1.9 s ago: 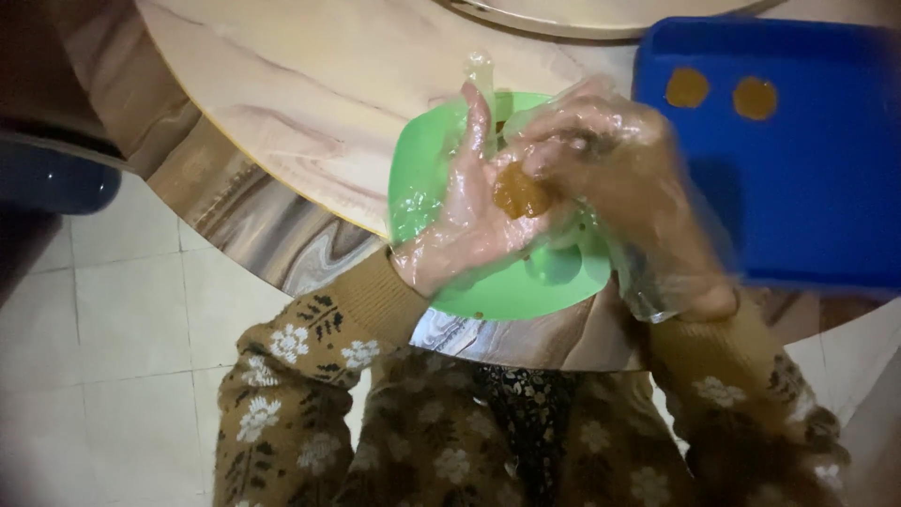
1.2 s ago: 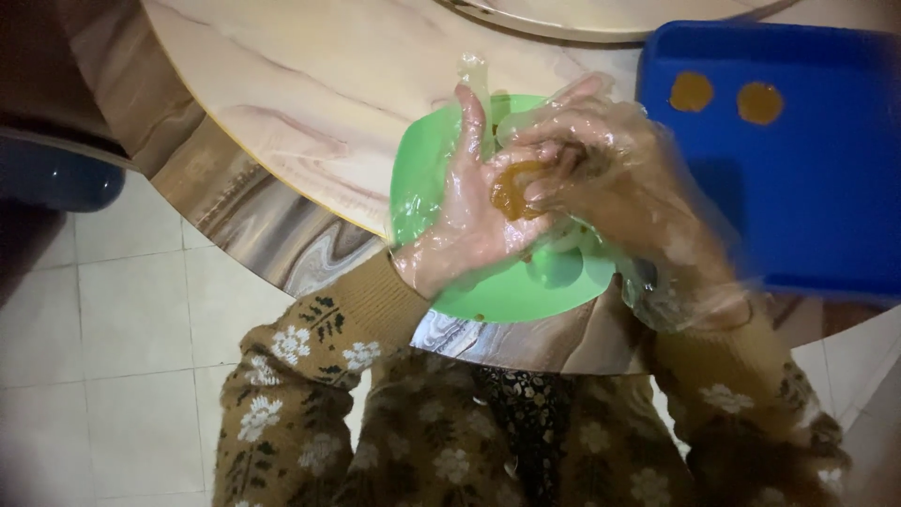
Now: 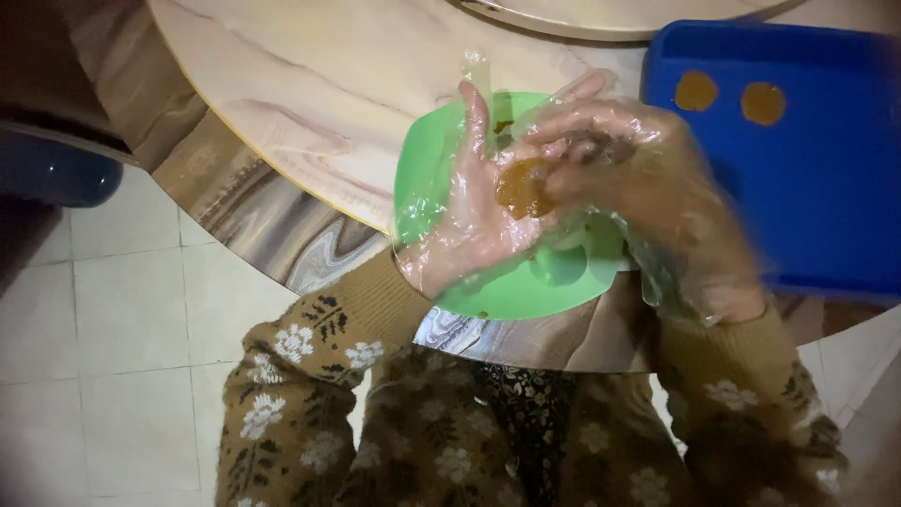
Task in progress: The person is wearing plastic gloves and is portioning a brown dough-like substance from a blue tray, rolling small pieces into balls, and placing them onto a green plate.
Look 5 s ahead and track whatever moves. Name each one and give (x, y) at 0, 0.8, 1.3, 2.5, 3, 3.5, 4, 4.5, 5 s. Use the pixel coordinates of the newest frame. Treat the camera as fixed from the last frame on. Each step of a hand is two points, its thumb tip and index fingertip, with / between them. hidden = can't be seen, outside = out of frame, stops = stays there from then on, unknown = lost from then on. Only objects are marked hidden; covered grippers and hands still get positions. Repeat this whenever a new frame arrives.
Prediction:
brown dough piece: (527, 187) (524, 187) (525, 187) (524, 187) (526, 178) (544, 147) (547, 154) (526, 155) (524, 167)
left hand: (465, 83)/(596, 84) (468, 78)/(590, 90) (466, 82)/(581, 90) (464, 87)/(582, 108) (457, 82)/(579, 71) (470, 78)/(582, 80) (474, 79)/(575, 88) (466, 77)/(586, 63) (484, 77)/(591, 82)
right hand: (537, 185)/(532, 138) (526, 172)/(525, 136) (525, 148)/(527, 136) (519, 186)/(521, 136) (507, 184)/(519, 171) (525, 155)/(519, 125) (561, 135)/(542, 142) (586, 174)/(572, 110) (529, 159)/(521, 132)

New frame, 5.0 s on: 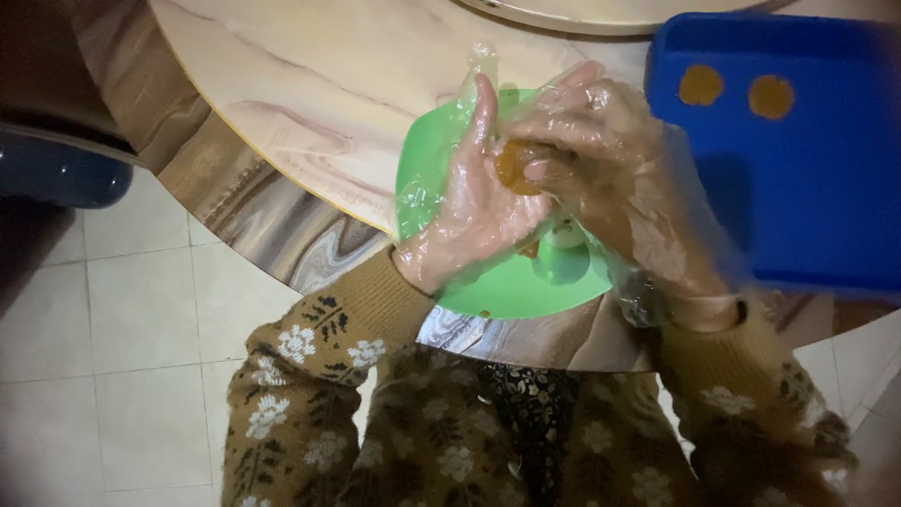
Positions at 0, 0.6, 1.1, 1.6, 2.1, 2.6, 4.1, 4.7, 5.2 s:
brown dough piece: (522, 168) (531, 174) (541, 171) (517, 177) (525, 170) (507, 165) (507, 154) (510, 156) (502, 150)
left hand: (481, 76)/(589, 79) (494, 82)/(592, 126) (478, 82)/(580, 91) (464, 73)/(589, 68) (462, 76)/(589, 74) (441, 74)/(571, 60) (428, 76)/(556, 46) (430, 71)/(562, 43) (431, 65)/(567, 40)
right hand: (525, 160)/(518, 133) (537, 140)/(524, 138) (501, 165)/(511, 150) (545, 149)/(541, 125) (532, 148)/(531, 137) (522, 197)/(487, 144) (529, 209)/(529, 220) (545, 226)/(542, 213) (498, 204)/(504, 188)

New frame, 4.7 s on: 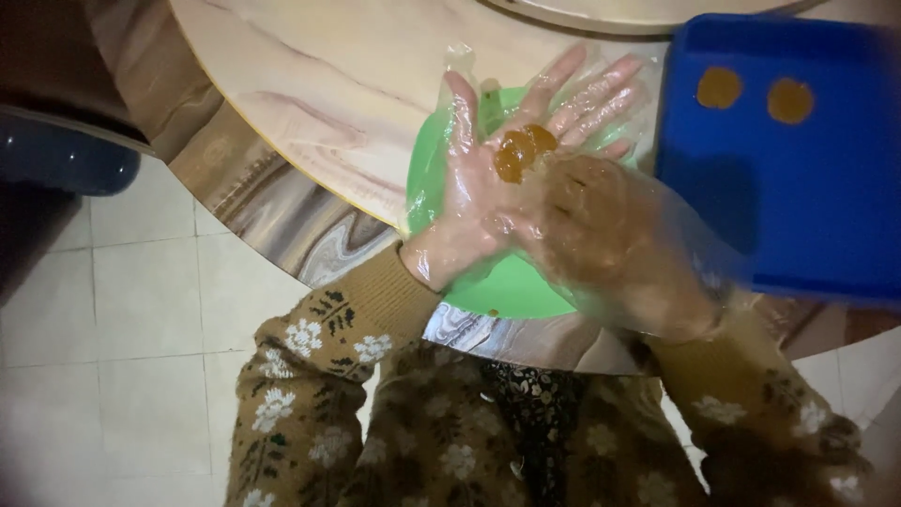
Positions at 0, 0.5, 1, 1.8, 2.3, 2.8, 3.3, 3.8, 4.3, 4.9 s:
brown dough piece: (525, 154) (519, 147) (526, 162) (551, 179) (563, 181) (567, 144) (540, 145) (544, 169) (545, 181) (545, 166)
left hand: (449, 66)/(583, 41) (450, 60)/(589, 38) (464, 59)/(608, 49) (505, 74)/(611, 88) (501, 73)/(609, 86) (496, 72)/(595, 77) (489, 73)/(596, 80) (494, 70)/(622, 84) (498, 81)/(614, 87) (487, 76)/(604, 70)
right hand: (556, 226)/(554, 213) (513, 201)/(520, 185) (549, 160)/(528, 127) (530, 174)/(529, 155) (570, 142)/(572, 129) (541, 171)/(553, 114) (589, 135)/(562, 121) (561, 153)/(552, 131) (568, 145)/(564, 154) (559, 151)/(550, 124)

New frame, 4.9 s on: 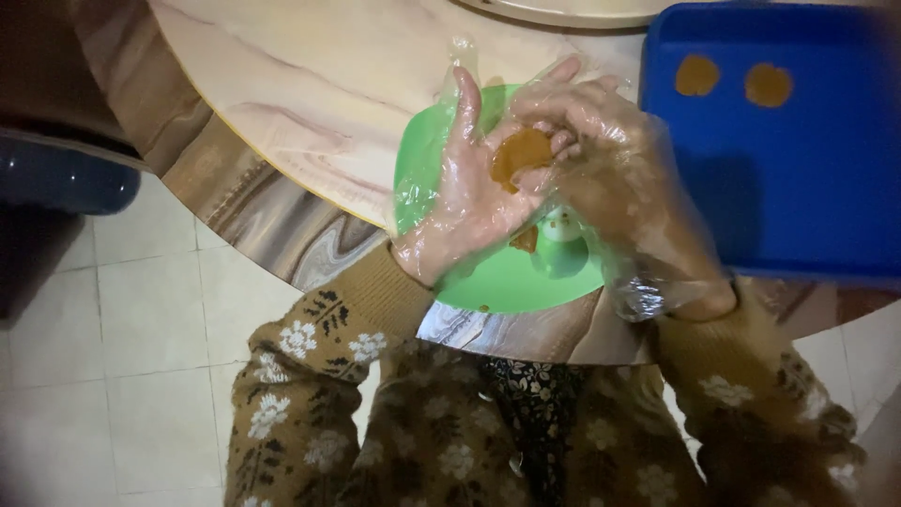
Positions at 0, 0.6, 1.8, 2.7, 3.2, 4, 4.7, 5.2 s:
brown dough piece: (522, 159) (519, 169) (525, 148) (523, 178) (517, 174) (516, 170) (524, 182) (521, 177)
left hand: (460, 73)/(576, 62) (490, 78)/(587, 89) (486, 73)/(573, 89) (472, 70)/(587, 78) (485, 76)/(583, 93) (478, 73)/(575, 89) (480, 74)/(589, 83) (479, 77)/(576, 105)
right hand: (535, 144)/(522, 117) (513, 148)/(510, 140) (533, 137)/(524, 125) (501, 173)/(505, 160) (529, 144)/(522, 138) (529, 135)/(500, 132) (514, 157)/(513, 150) (512, 160)/(506, 135)

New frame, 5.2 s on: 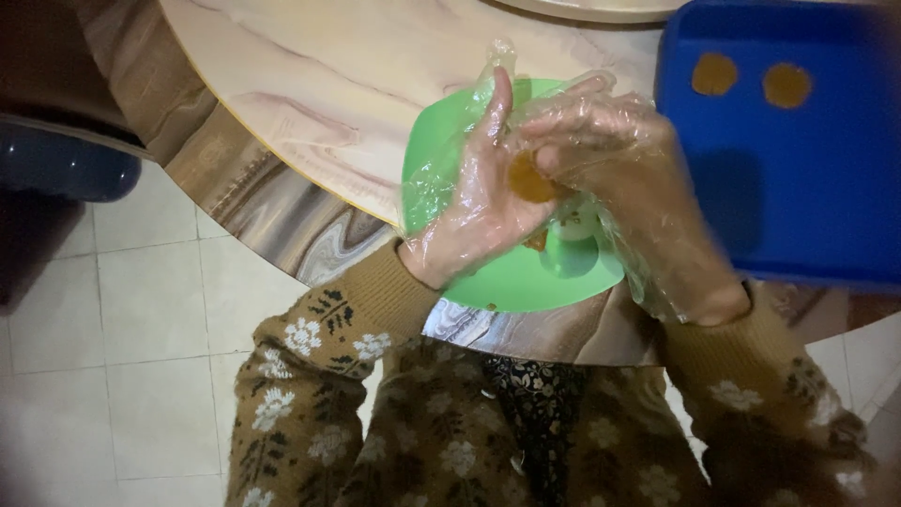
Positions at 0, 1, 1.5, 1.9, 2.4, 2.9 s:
brown dough piece: (535, 175) (537, 151) (531, 164) (525, 162) (519, 167) (515, 154)
left hand: (494, 71)/(594, 102) (497, 66)/(587, 99) (467, 63)/(556, 75) (458, 57)/(592, 42) stops
right hand: (529, 158)/(522, 132) (554, 122)/(545, 108) (577, 98)/(570, 96) (587, 145)/(568, 101) (523, 185)/(517, 150) (531, 171)/(506, 166)

